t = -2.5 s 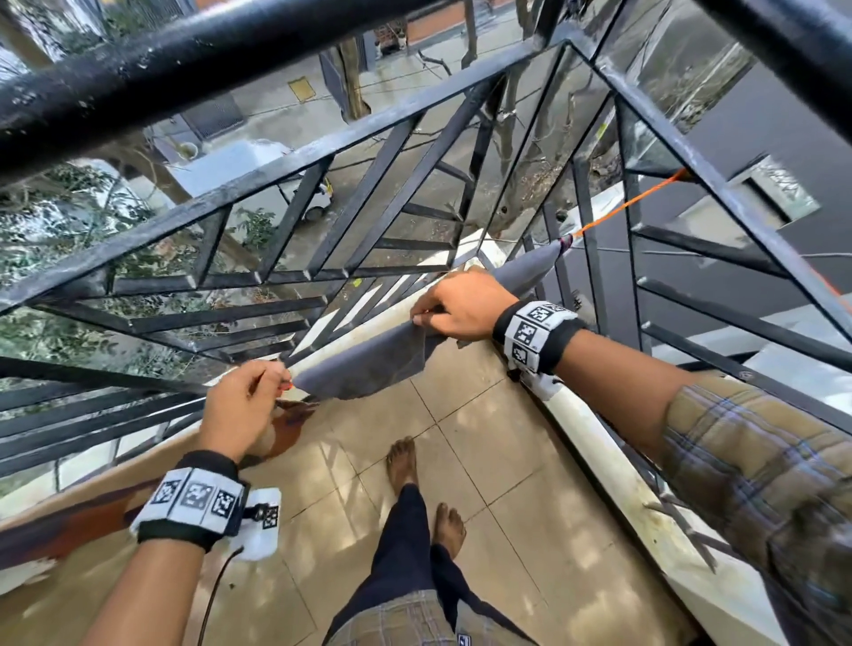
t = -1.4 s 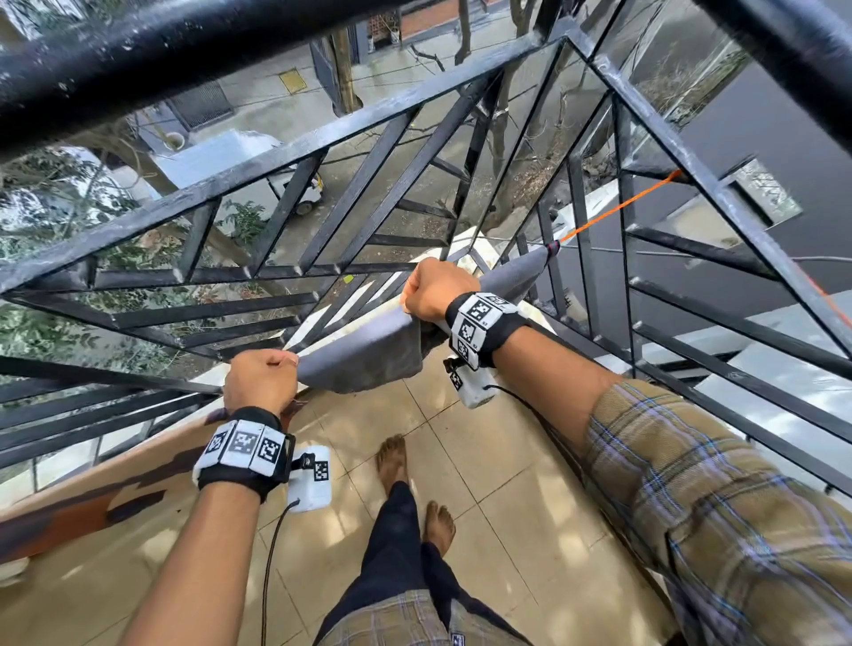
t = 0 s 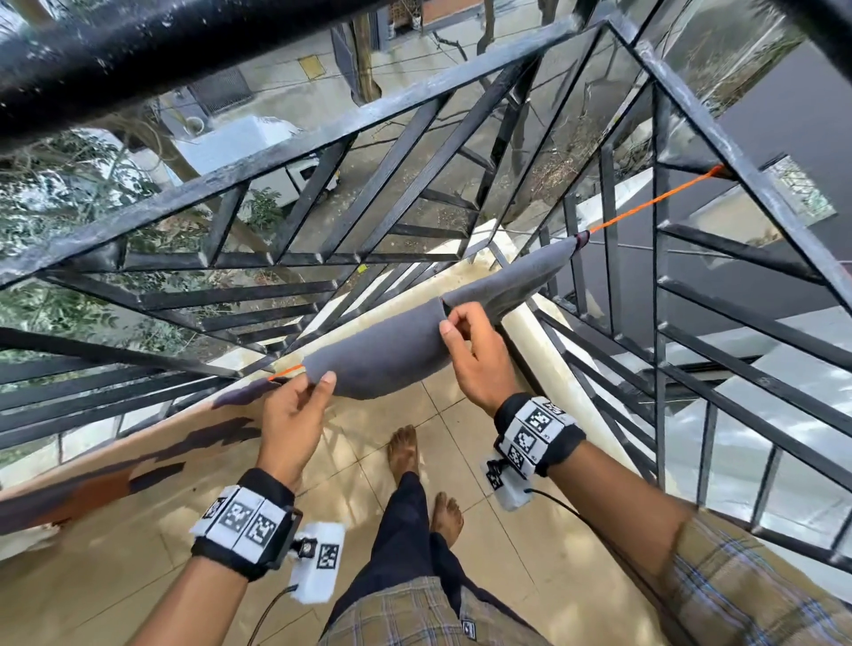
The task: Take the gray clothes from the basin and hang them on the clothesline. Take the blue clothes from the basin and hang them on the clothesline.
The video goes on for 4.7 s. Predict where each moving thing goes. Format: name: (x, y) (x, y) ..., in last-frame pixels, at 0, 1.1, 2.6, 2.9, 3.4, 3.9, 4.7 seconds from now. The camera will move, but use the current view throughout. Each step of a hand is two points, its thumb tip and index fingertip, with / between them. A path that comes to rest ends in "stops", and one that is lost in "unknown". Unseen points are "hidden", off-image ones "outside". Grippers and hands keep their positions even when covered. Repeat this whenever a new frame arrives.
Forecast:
gray garment: (433, 330) (433, 337) (432, 300) (432, 300) hidden hidden hidden
left hand: (327, 374)/(335, 385) (316, 381)/(325, 352) outside outside outside outside outside
right hand: (443, 323)/(446, 328) (443, 299)/(437, 296) (271, 529)/(267, 517) outside outside outside outside

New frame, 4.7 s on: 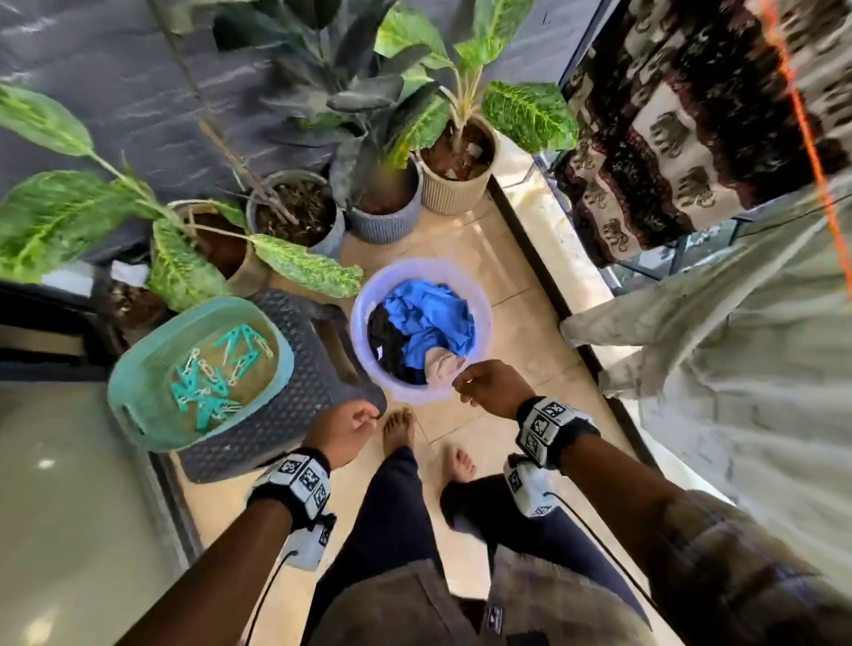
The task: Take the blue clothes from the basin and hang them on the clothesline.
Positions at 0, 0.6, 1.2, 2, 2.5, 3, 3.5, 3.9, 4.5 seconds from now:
blue garment: (430, 317) (426, 311) (420, 313) (429, 292) (457, 292) (495, 300) (515, 324) (517, 347) (625, 458)
left hand: (369, 426)/(378, 425) (373, 342)/(349, 324) (375, 336)/(352, 324) (405, 358)/(406, 311) (411, 308)/(397, 310) (471, 282)/(441, 230) (402, 305)/(368, 290) (493, 302)/(508, 296) (697, 442)/(690, 401)
right hand: (462, 387)/(456, 396) (444, 334)/(451, 319) (438, 318)/(440, 304) (431, 312)/(434, 325) (508, 247)/(514, 258) (574, 281)/(621, 288) (647, 308)/(662, 306) (619, 386)/(662, 377) (779, 440)/(752, 443)

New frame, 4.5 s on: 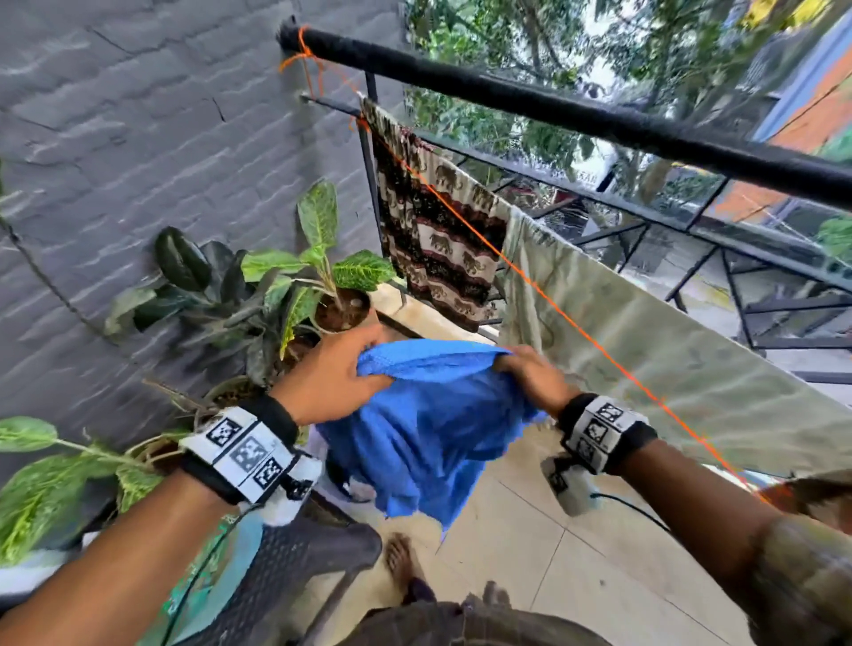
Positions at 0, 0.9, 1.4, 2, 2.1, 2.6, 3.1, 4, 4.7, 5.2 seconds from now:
blue garment: (429, 420) (550, 470) (541, 491) (542, 524) (541, 545) (536, 570) (538, 560) outside outside outside
left hand: (395, 380)/(382, 365) (442, 448)/(454, 424) (434, 483)/(454, 437) (435, 514)/(458, 478) (425, 492)/(442, 487) (436, 548)/(454, 509) (436, 548)/(440, 514) outside outside outside
right hand: (485, 366)/(487, 376) (620, 453)/(648, 438) (624, 527)/(642, 496) (629, 572)/(660, 550) (634, 625)/(656, 593) (653, 630)/(642, 614) (627, 618)/(659, 636) outside unknown

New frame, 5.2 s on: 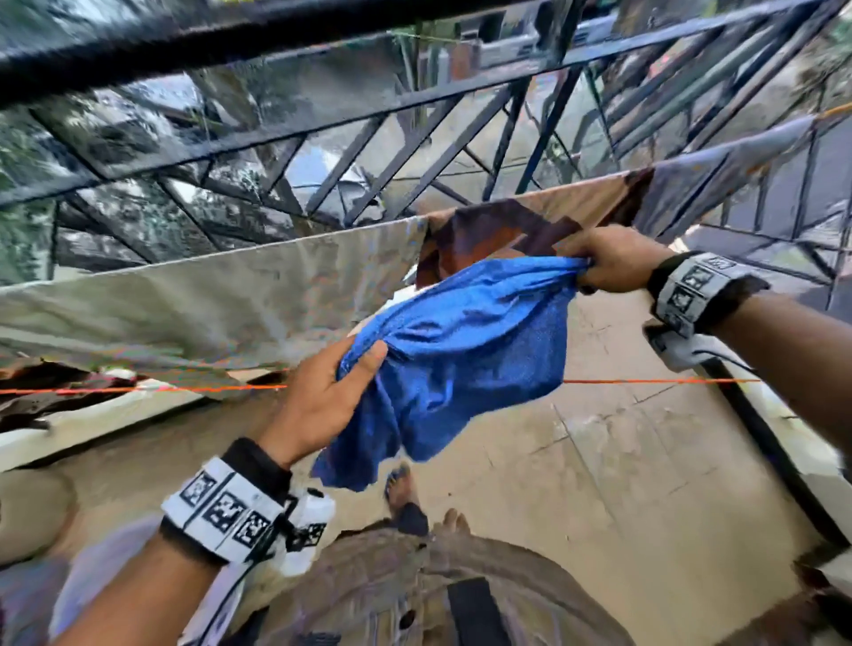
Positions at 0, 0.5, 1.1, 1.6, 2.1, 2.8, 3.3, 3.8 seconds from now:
blue garment: (459, 349) (374, 396) (375, 387) (429, 381) (446, 340) (442, 384) (492, 410) (480, 394)
left hand: (382, 345)/(387, 357) (293, 342)/(308, 347) (284, 359)/(300, 350) (248, 317)/(255, 319) (263, 324)/(277, 314) (287, 343)/(308, 336) (276, 357)/(275, 367) (284, 398)/(290, 380)
right hand: (583, 285)/(565, 281) (509, 314)/(533, 321) (508, 407)/(512, 396) (629, 368)/(642, 380) (647, 213)/(658, 204) (602, 416)/(613, 401) (698, 400)/(704, 410) (701, 328)/(713, 327)

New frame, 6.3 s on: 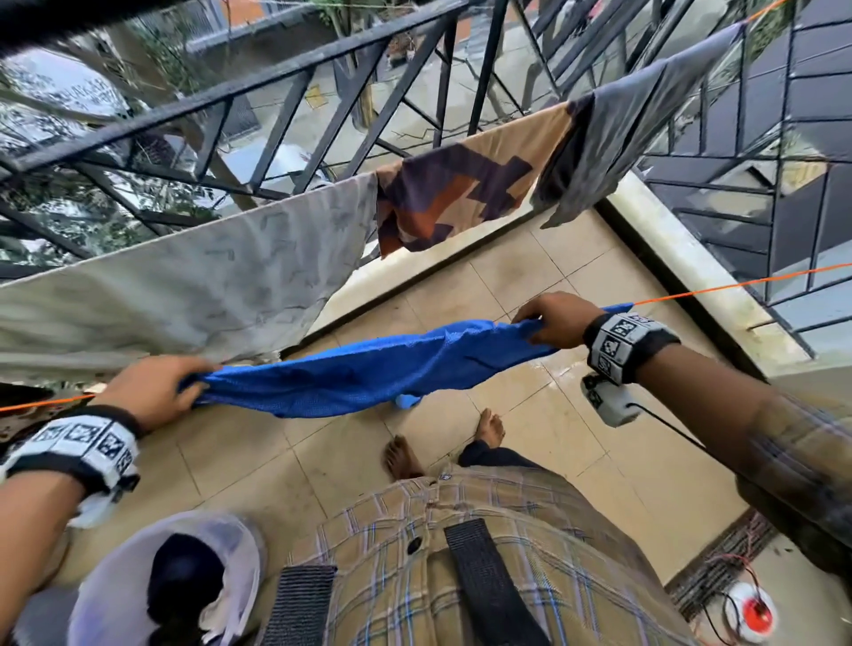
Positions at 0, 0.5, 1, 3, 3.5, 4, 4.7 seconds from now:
blue garment: (406, 369) (309, 346) (342, 369) (336, 363) (305, 411) (268, 422) outside
right hand: (531, 340)/(514, 328) (547, 295)/(533, 278) (534, 288)/(528, 274) (563, 318)/(552, 309) (526, 362)/(514, 349) (331, 406)/(320, 380) outside

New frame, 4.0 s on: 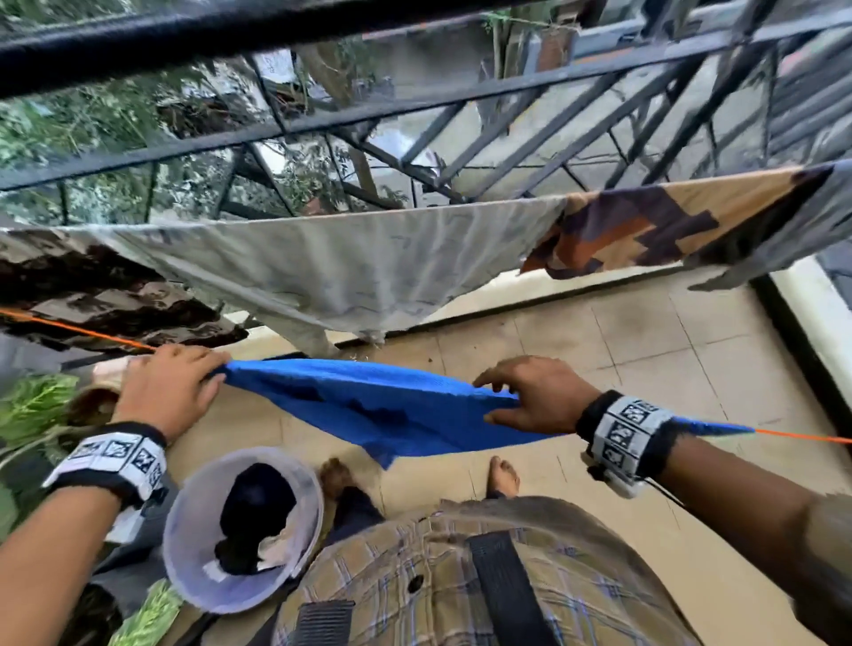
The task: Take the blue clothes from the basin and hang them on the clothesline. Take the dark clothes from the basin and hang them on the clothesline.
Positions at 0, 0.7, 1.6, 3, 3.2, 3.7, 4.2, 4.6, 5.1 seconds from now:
blue garment: (413, 406) (144, 361) (125, 370) (81, 344) (36, 332) (89, 340) (126, 364) (136, 375) (136, 375)
left hand: (209, 386)/(214, 366) outside outside outside (81, 320)/(77, 305) (276, 379)/(278, 346) (303, 409)/(302, 379) (268, 533)/(278, 517) outside/(226, 643)
right hand: (486, 415)/(475, 385) (155, 375)/(152, 337) (92, 383)/(108, 353) (181, 359)/(168, 319) (240, 352)/(236, 330) (330, 360)/(325, 353) (348, 368)/(345, 360) (250, 475)/(251, 477) (242, 590)/(236, 603)

